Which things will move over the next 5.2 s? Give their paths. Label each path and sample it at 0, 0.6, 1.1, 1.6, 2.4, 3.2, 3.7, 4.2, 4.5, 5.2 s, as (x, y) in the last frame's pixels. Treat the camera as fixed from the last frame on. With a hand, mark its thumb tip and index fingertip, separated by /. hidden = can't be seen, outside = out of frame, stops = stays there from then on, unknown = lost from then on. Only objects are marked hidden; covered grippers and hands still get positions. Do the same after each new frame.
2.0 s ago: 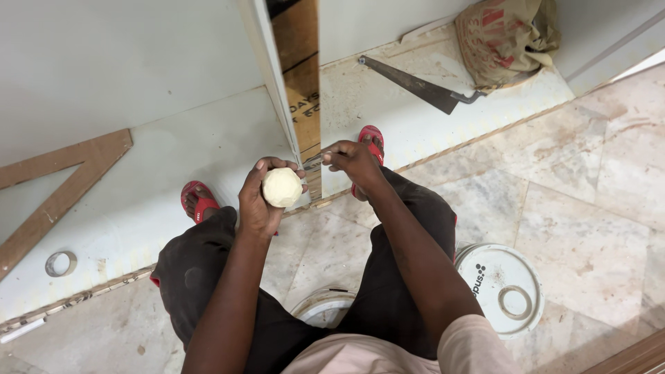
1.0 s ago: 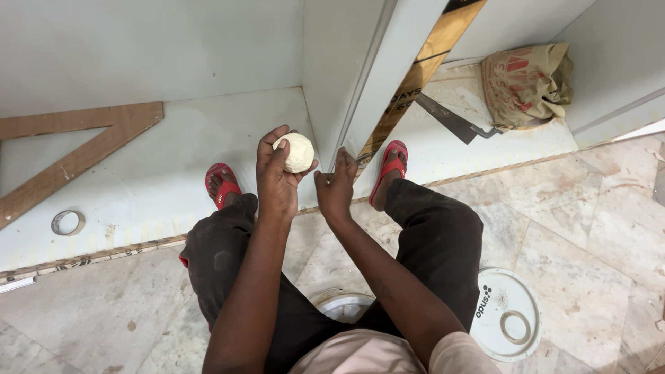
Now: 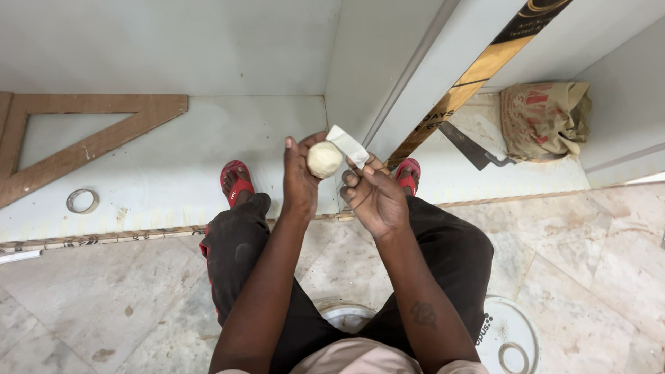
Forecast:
cream ball of masking tape: (324, 159) (335, 155) (333, 159) (339, 166) (352, 197) (348, 164) (351, 162) hidden hidden hidden
strip of masking tape: (347, 145) (353, 166) (343, 174) (356, 180) hidden hidden hidden hidden hidden hidden
strip of masking tape: hidden hidden hidden hidden hidden hidden hidden (358, 179) (369, 206) (383, 175)
left hand: (285, 141)/(322, 136) (340, 159)/(335, 133) (316, 144)/(331, 139) (323, 149)/(333, 140) (340, 173)/(350, 178) (353, 165)/(351, 157) (358, 163)/(356, 156) (350, 182)/(349, 180) (364, 203)/(362, 203) (384, 231)/(380, 209)
right hand: (369, 170)/(360, 155) (365, 179)/(355, 167) (357, 181)/(354, 182) (353, 182)/(363, 178) (340, 212)/(359, 187) (362, 218)/(358, 212) (362, 220)/(357, 214) (366, 215)/(362, 210) (372, 195)/(369, 199) (384, 184)/(387, 183)

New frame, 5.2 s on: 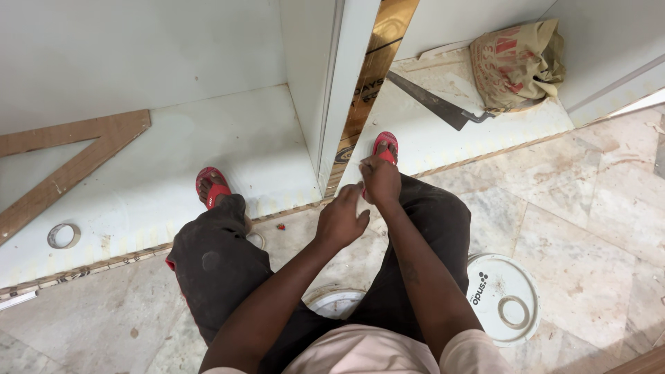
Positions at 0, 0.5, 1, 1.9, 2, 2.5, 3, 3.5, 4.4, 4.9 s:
cream ball of masking tape: hidden (356, 206) (363, 191) (356, 185) (356, 184) (352, 188) (352, 182) (348, 185) (355, 208) (311, 179)
strip of masking tape: (358, 157) (364, 135) (382, 157) hidden hidden hidden (365, 191) (367, 200) hidden hidden
left hand: (365, 214)/(358, 192) (354, 190)/(359, 189) (377, 202)/(368, 173) (371, 192)/(364, 168) (369, 187)/(363, 167) (340, 173)/(358, 167) (344, 168)/(356, 161) (339, 167)/(347, 159) (337, 180)/(354, 189) (321, 175)/(317, 168)
right hand: (361, 166)/(363, 164) (376, 133)/(371, 128) (400, 166)/(390, 153) (376, 199)/(369, 181) (375, 203)/(369, 181) (365, 213)/(361, 183) (377, 191)/(372, 197) (358, 198)/(358, 203) (344, 227)/(372, 200) (349, 211)/(350, 205)

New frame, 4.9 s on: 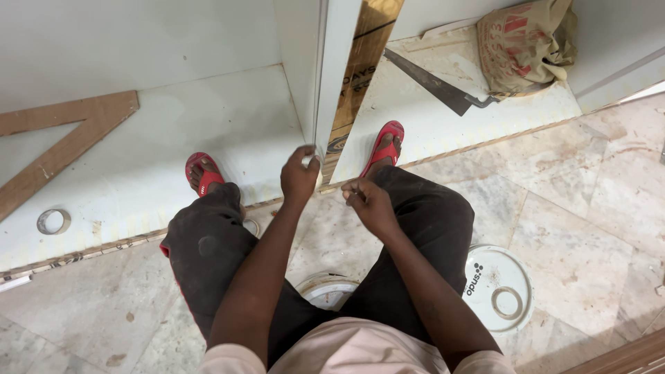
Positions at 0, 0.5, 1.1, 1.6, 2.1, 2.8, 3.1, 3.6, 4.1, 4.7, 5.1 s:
cream ball of masking tape: (308, 161) (313, 153) hidden hidden hidden hidden hidden hidden hidden (338, 183) (341, 198)
strip of masking tape: hidden hidden hidden hidden hidden hidden hidden hidden (339, 175) (343, 163) (339, 149)
left hand: (317, 157)/(314, 150) (319, 150)/(317, 148) (323, 171)/(321, 168) (341, 187)/(340, 186) (314, 161)/(312, 150) (326, 156)/(324, 152) (327, 157)/(326, 155) (326, 156)/(325, 155) (336, 176)/(333, 174) (350, 177)/(345, 178) (340, 173)/(338, 175)
right hand: (346, 195)/(347, 189) (342, 196)/(344, 194) (349, 180)/(346, 180) (337, 164)/(348, 166) (343, 168)/(344, 171) (339, 174)/(339, 178) (337, 174)/(337, 178) (341, 175)/(342, 175) (342, 174)/(347, 169) (342, 161)/(350, 163) (354, 156)/(354, 152)

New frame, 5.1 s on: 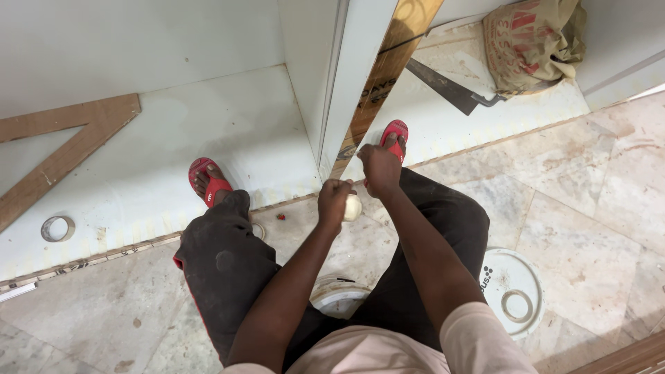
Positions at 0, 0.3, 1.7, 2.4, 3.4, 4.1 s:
cream ball of masking tape: (351, 207) (353, 197) (370, 195) (361, 187) (344, 207) hidden
strip of masking tape: (349, 156) (369, 137) hidden (382, 200) hidden hidden
left hand: (350, 181)/(347, 183) (347, 184)/(355, 180) (365, 177)/(381, 178) (349, 167)/(368, 167) (338, 181)/(349, 195) (326, 161)/(324, 156)
right hand: (365, 163)/(365, 160) (385, 137)/(385, 137) (393, 205)/(386, 187) (406, 195)/(400, 192) (342, 222)/(354, 211) (347, 224)/(348, 223)

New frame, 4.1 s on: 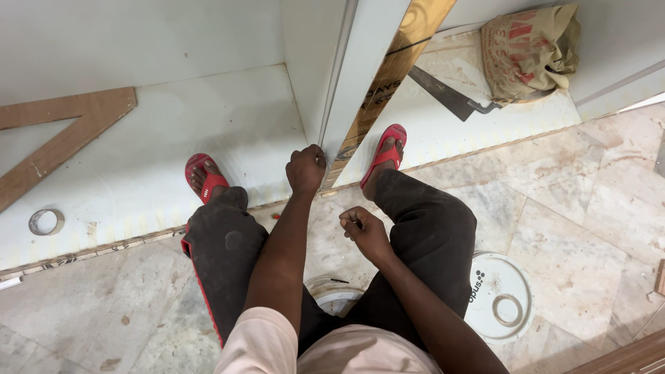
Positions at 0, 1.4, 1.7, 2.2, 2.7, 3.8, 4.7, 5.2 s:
cream ball of masking tape: hidden hidden hidden (355, 209) (358, 190) (364, 193) (366, 183) (366, 189)
strip of masking tape: hidden (346, 175) (351, 174) (361, 172) (373, 170) (378, 178) (387, 190) hidden
left hand: (321, 159)/(320, 153) (354, 208)/(352, 205) (363, 214)/(358, 202) (352, 193)/(358, 192) (344, 160)/(367, 174) (358, 169)/(375, 174) (354, 164)/(371, 164) (357, 165)/(366, 168)
right hand: (342, 222)/(342, 221) (347, 180)/(351, 176) (352, 175)/(354, 174) (383, 146)/(382, 146) (388, 178)/(383, 169) (386, 204)/(378, 180) (401, 191)/(395, 195) (386, 195)/(396, 178)

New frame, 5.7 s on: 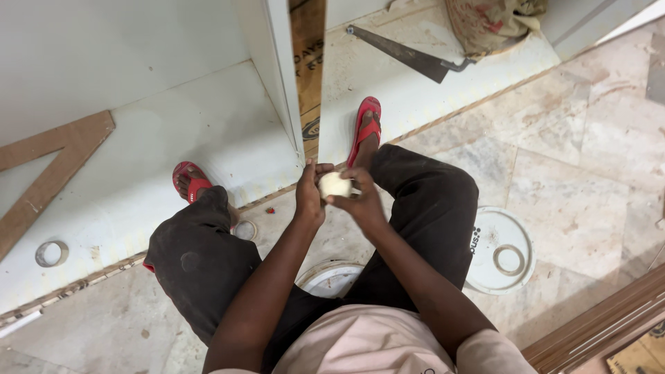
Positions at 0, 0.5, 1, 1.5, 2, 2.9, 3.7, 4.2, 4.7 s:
cream ball of masking tape: (335, 187) (307, 196) (310, 200) (313, 197) (313, 196) (312, 193) (304, 191) (284, 177) (267, 158)
left hand: (310, 162)/(328, 169) (291, 165)/(309, 181) (306, 182)/(310, 185) (308, 180)/(312, 182) (308, 179)/(312, 181) (306, 176)/(310, 178) (297, 175)/(300, 175) (272, 165)/(273, 163) (253, 153)/(255, 141)
right hand: (328, 199)/(342, 177) (337, 165)/(331, 161) (310, 164)/(306, 159) (306, 164)/(302, 157) (303, 164)/(301, 160) (310, 160)/(308, 159) (320, 164)/(321, 161) (301, 198)/(308, 172) (273, 194)/(274, 180)

